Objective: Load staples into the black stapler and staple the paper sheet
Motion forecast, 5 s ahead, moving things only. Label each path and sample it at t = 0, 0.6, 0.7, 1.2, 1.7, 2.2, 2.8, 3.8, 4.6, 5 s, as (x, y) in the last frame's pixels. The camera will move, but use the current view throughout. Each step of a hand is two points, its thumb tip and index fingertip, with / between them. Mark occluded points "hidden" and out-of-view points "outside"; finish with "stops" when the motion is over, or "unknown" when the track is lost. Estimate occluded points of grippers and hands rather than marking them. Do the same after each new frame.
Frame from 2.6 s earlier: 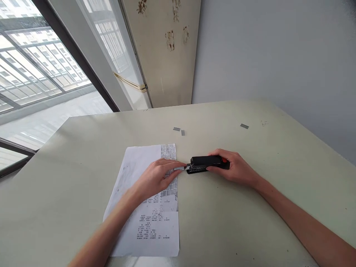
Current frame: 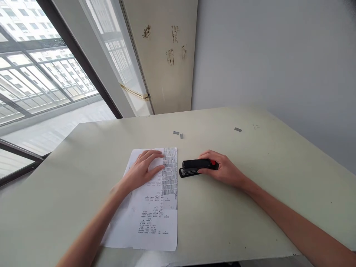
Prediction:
black stapler with orange button: (199, 167) (200, 170) (200, 172) (199, 172) (206, 182) (205, 189) (196, 190) stops
printed paper sheet: (146, 194) (147, 196) (143, 203) (143, 201) (159, 196) (164, 195) (167, 198) stops
left hand: (163, 167)/(164, 159) (155, 263)/(160, 204) outside/(157, 219) (138, 251)/(157, 223) (153, 240)/(180, 218) (181, 250)/(187, 210) (187, 229)/(195, 200) (188, 224)/(194, 199) stops
right hand: (198, 171)/(198, 165) (200, 175)/(201, 169) (200, 178)/(202, 171) (201, 179)/(202, 172) (205, 189)/(204, 181) (205, 178)/(199, 175) (182, 169)/(179, 165) (183, 169)/(181, 167) (182, 170)/(180, 168) (185, 167)/(182, 164)

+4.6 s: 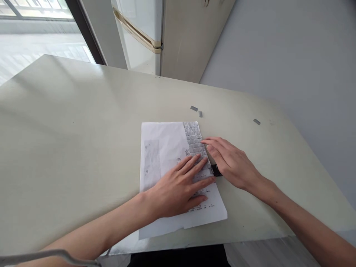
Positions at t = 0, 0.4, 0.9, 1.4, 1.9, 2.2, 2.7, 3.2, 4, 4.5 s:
black stapler with orange button: (222, 170) (225, 169) (224, 170) (221, 170) (221, 170) (221, 170) (221, 169) (231, 165) (236, 167) (265, 163)
printed paper sheet: (178, 174) (178, 174) (178, 174) (178, 174) (178, 174) (178, 174) (178, 174) (178, 174) (171, 168) (179, 174)
left hand: (207, 199)/(217, 179) (207, 199)/(216, 179) (207, 198)/(216, 179) (206, 197)/(215, 178) (206, 197)/(216, 177) (206, 197)/(216, 178) (206, 197)/(215, 177) (206, 194)/(214, 174) (191, 191)/(205, 171) (154, 189)/(166, 162)
right hand: (211, 147)/(200, 144) (216, 144)/(203, 141) (212, 147)/(201, 144) (208, 150)/(199, 142) (210, 150)/(201, 142) (210, 149)/(201, 142) (210, 149)/(201, 142) (203, 152)/(196, 139) (241, 171)/(238, 162) (268, 168)/(265, 162)

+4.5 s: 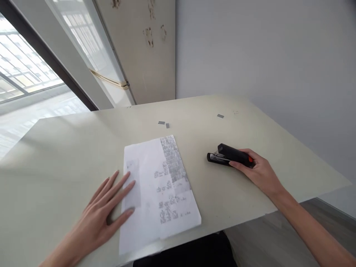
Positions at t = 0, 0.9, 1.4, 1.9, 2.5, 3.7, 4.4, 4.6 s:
black stapler with orange button: (230, 156) (222, 134) (167, 146) (167, 145) (168, 146) (157, 151) (169, 144) (168, 146)
printed paper sheet: (157, 189) (246, 155) stops
left hand: (130, 209)/(134, 183) (201, 162)/(206, 155) (135, 145)/(140, 146) (134, 144)/(138, 145) (119, 137)/(126, 139) (128, 145)/(128, 153) (134, 151)/(135, 163) (140, 159)/(137, 165)
right hand: (230, 161)/(232, 155) (223, 139)/(225, 135) (168, 148)/(170, 143) (180, 135)/(175, 139) (171, 148)/(171, 144) (172, 154)/(158, 150) (172, 147)/(174, 138) (171, 149)/(172, 141)

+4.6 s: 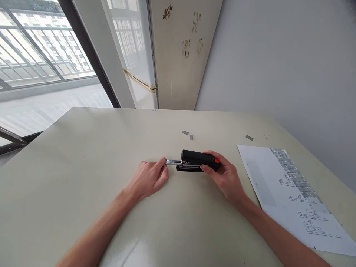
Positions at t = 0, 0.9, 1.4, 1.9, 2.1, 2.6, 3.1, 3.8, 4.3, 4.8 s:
black stapler with orange button: (197, 161) (201, 156) (177, 140) (177, 138) (177, 138) (177, 138) (177, 138) (178, 139) (178, 140) (173, 140)
long strip of staples: hidden hidden (147, 165) (164, 170) (200, 153) (249, 136) stops
left hand: (165, 168)/(161, 173) (165, 165)/(158, 167) (149, 148)/(152, 154) (155, 149)/(171, 153) (159, 150)/(172, 152) (164, 151)/(168, 154) (155, 148)/(155, 150) (160, 153)/(151, 138) (162, 153)/(157, 140) (154, 149)/(148, 140)
right hand: (202, 166)/(202, 156) (203, 161)/(205, 151) (179, 143)/(180, 136) (162, 171)/(162, 168) (199, 157)/(197, 154) (250, 137)/(248, 136) (218, 156)/(213, 151) (186, 159)/(191, 138) (186, 160)/(190, 137) (185, 162)/(187, 141)

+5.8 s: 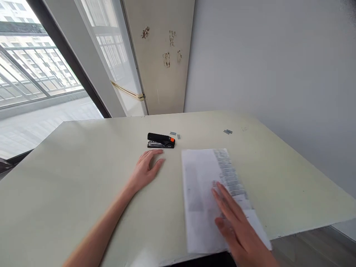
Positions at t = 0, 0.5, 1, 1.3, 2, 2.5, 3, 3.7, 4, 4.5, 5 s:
black stapler with orange button: (161, 141) (161, 141) (161, 141) (160, 140) (171, 135) (210, 146) (209, 158) (215, 162) (218, 161) (218, 162) (214, 163)
printed paper sheet: (217, 197) (171, 208) (162, 196) (162, 196) (162, 196) (156, 193) (152, 188) (153, 183) stops
short strip of staples: (179, 136) (179, 136) (179, 136) (179, 136) (179, 136) (179, 136) (179, 136) (179, 136) (179, 136) (179, 142) (181, 149)
left hand: (162, 160)/(164, 153) (168, 173)/(170, 161) (164, 169)/(171, 163) (159, 164)/(168, 161) (162, 164)/(166, 158) (156, 162)/(159, 155) (161, 165)/(157, 150) (179, 142)/(175, 141) (182, 144)/(174, 143) (189, 134)/(186, 136) (186, 146)/(185, 153)
right hand: (220, 216)/(217, 189) (188, 213)/(184, 187) (177, 151)/(177, 140) (168, 146)/(168, 137) (177, 141)/(179, 136) (215, 150)/(217, 146) (214, 161)/(213, 157) (216, 168)/(212, 164) (219, 168)/(213, 162) (219, 168)/(213, 162) (221, 153)/(212, 157)

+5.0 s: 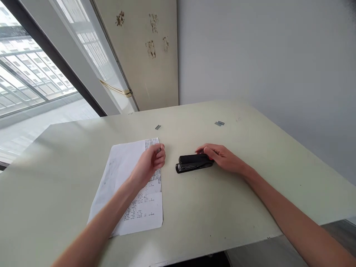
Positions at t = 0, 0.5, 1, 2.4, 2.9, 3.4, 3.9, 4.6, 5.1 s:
short strip of staples: (160, 149) (155, 159) hidden (147, 181) (140, 163) (142, 166) (143, 168) (142, 165) (170, 169)
left hand: (163, 146)/(164, 153) (160, 161)/(161, 160) (180, 172)/(178, 166) (146, 175)/(152, 171) (137, 170)/(143, 162) (139, 167)/(138, 169) (142, 168)/(141, 170) (141, 166)/(141, 165) (168, 170)/(169, 169)

